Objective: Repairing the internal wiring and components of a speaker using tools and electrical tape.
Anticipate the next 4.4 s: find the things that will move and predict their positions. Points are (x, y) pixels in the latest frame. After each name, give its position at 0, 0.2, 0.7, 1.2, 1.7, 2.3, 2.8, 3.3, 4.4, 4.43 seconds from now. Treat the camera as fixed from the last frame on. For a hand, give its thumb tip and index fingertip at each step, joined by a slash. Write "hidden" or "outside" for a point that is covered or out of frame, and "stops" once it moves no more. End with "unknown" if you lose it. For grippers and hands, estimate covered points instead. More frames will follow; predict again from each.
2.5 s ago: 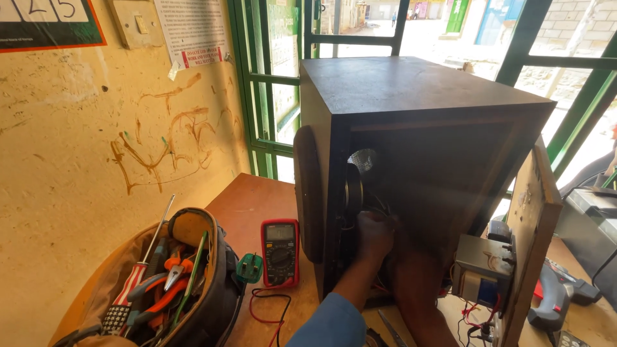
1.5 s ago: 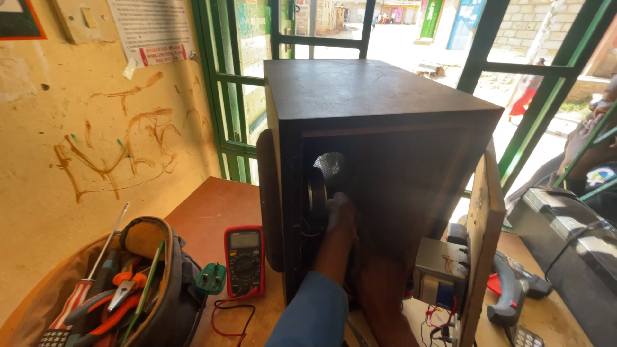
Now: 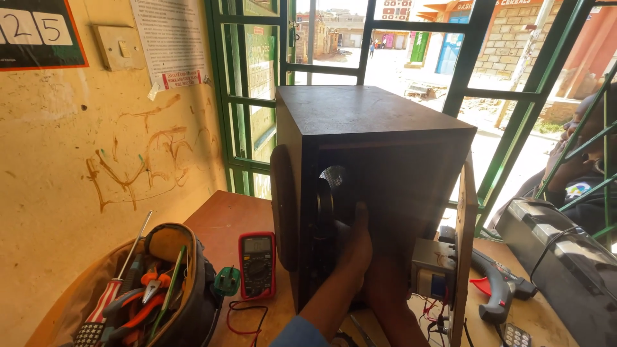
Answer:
black electrical tape roll: (342, 341) (342, 341) (337, 337) (333, 330) (334, 315) (337, 316) (335, 312) (335, 315) (340, 322) (340, 321)
left hand: (357, 202)/(337, 213) (360, 227)/(353, 223) (344, 342)/(338, 319) (330, 332)/(342, 312) (336, 325)/(340, 281) (338, 329)/(339, 293) (335, 327)/(337, 291) (338, 326)/(338, 296) (341, 325)/(353, 291) (341, 325)/(351, 294)
right hand: (360, 260)/(361, 255) (356, 250)/(361, 237) (357, 322)/(344, 306) (348, 333)/(342, 300) (349, 320)/(351, 291) (350, 325)/(351, 301) (348, 322)/(352, 301) (349, 327)/(354, 304) (361, 326)/(367, 335) (360, 327)/(367, 336)

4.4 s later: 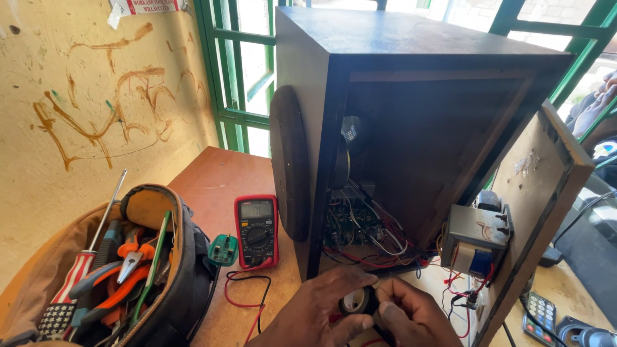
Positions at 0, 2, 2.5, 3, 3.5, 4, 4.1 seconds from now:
black electrical tape roll: (358, 301) (347, 286) (346, 305) (344, 323) (349, 319) stops
red-handled scissors: hidden (398, 322) (394, 342) (397, 336) (400, 330) stops
strip of black tape: hidden hidden (369, 284) (383, 281) (395, 279) (382, 256) (381, 243)
left hand: (371, 320)/(379, 276) (352, 303)/(376, 271) (370, 306)/(385, 267) (352, 321)/(373, 272) outside/(378, 249) (394, 334)/(355, 243) (391, 291)/(352, 233)
right hand: (379, 305)/(388, 315) (403, 340)/(400, 331) outside/(401, 342) unknown

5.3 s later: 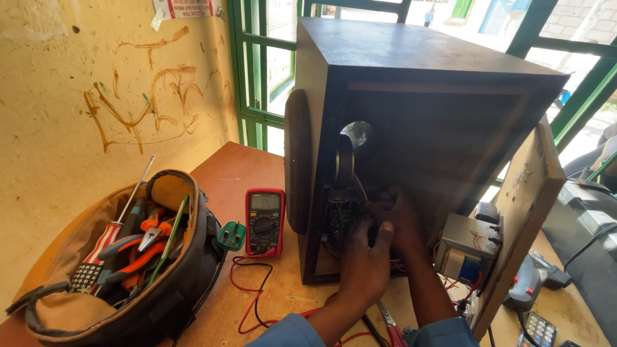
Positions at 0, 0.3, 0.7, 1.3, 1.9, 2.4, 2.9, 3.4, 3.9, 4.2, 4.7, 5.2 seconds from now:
bunch of white speaker wires: (364, 196) (370, 193) (370, 194) (375, 197) (373, 199) (371, 200) (372, 200) (372, 198) (372, 200) (370, 197) (369, 197) (375, 202)
left hand: (386, 223)/(385, 214) (385, 225)/(383, 202) (372, 190)/(367, 196) (373, 184)/(377, 193) (367, 169)/(373, 187) (369, 175)/(376, 189) (369, 178)/(376, 186) (367, 186)/(379, 190) (374, 189)/(374, 191) (371, 185)/(366, 191) (371, 186)/(368, 191) (374, 186)/(382, 189)
right hand: (368, 204)/(389, 191) (386, 206)/(397, 189) (368, 199)/(395, 181) (375, 201)/(387, 189) (380, 200)/(382, 208) (377, 201)/(379, 205) (371, 197)/(379, 204) (364, 194)/(383, 195) (370, 193)/(388, 186) (376, 188)/(389, 178) (376, 184)/(404, 175) (370, 213)/(386, 211)

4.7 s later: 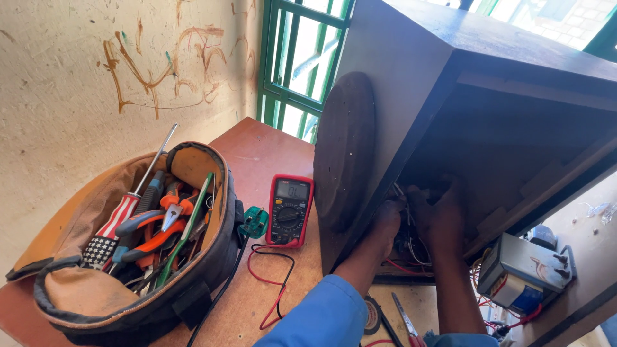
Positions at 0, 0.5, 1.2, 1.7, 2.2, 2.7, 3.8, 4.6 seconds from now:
bunch of white speaker wires: (401, 197) (408, 203) (407, 192) (409, 190) (411, 189) (412, 189) (410, 192) (408, 196)
left hand: (407, 185)/(397, 189) (407, 185)/(413, 188) (411, 195)/(408, 189) (421, 188)/(415, 183) (414, 189)/(409, 188) (417, 195)/(413, 195) (409, 199)/(409, 197) (408, 185)/(411, 195)
right hand: (412, 183)/(441, 177) (404, 214)/(419, 214) (407, 208)/(416, 206) (418, 205)/(417, 200) (419, 204)/(419, 199) (421, 203)/(421, 202) (422, 206)/(418, 203) (403, 211)/(408, 206)

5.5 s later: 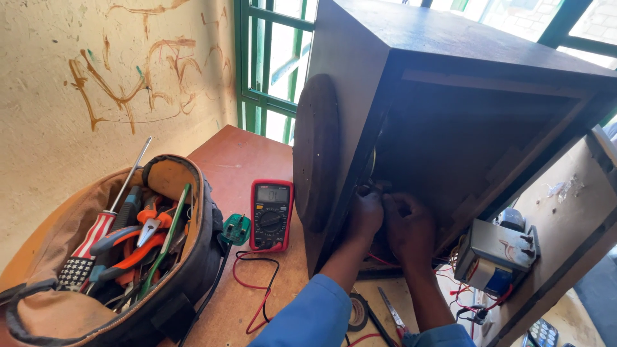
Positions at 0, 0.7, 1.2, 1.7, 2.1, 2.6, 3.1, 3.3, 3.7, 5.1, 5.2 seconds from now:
bunch of thin red wires: (384, 261) (384, 261) (384, 261) (384, 261) (384, 261) (384, 261) (384, 261) (384, 261) hidden (386, 246) (386, 246)
left hand: (380, 183)/(378, 186) (382, 188)/(379, 192) (386, 186)/(383, 189) (389, 175)/(390, 194) (377, 181)/(381, 189) (382, 186)/(380, 191) (386, 187)/(382, 191) (385, 184)/(384, 190) (399, 220)/(394, 205) (375, 284)/(385, 255) (376, 284)/(388, 257)
right hand: (385, 194)/(383, 198) (389, 196)/(398, 196) (386, 199)/(383, 198) (375, 201)/(380, 195) (375, 193)/(378, 192) (385, 200)/(380, 199) (391, 196)/(385, 197) (390, 198)/(389, 195) (395, 204)/(400, 196) (400, 254)/(406, 251) (401, 253)/(407, 250)

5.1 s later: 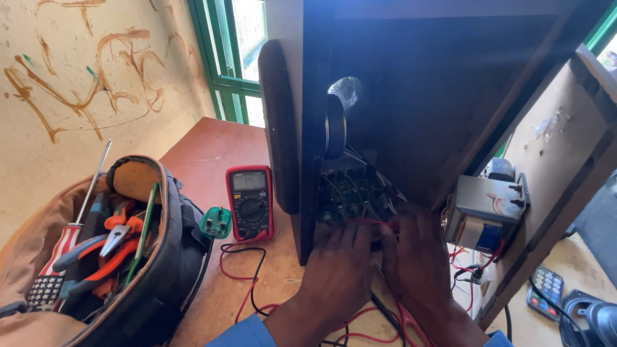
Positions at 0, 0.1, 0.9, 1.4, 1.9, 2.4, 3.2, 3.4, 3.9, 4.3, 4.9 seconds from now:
green circuit board: (353, 196) (353, 196) (353, 196) (332, 205) (336, 208) (341, 202) (347, 199) stops
bunch of thin red wires: (374, 222) (373, 221) (379, 224) (360, 233) (358, 239) (365, 235) (353, 228) (353, 228) (353, 228) hidden hidden
left hand: (365, 262)/(371, 231) (366, 263)/(375, 233) (371, 276)/(377, 251) (366, 291)/(375, 271) (364, 288)/(370, 275) (366, 288)/(371, 273) (370, 267)/(341, 240) (373, 269)/(341, 234) (370, 272)/(335, 230) (369, 273)/(352, 243) (377, 265)/(337, 203)
right hand: (386, 229)/(392, 224) (387, 227)/(394, 223) (390, 232)/(399, 216) (362, 208)/(351, 196) (348, 200)/(344, 194) (350, 195)/(349, 182) (381, 216)/(361, 195) (380, 208)/(364, 195) (368, 198)/(367, 188) (365, 203)/(372, 198) (367, 195)/(375, 196)

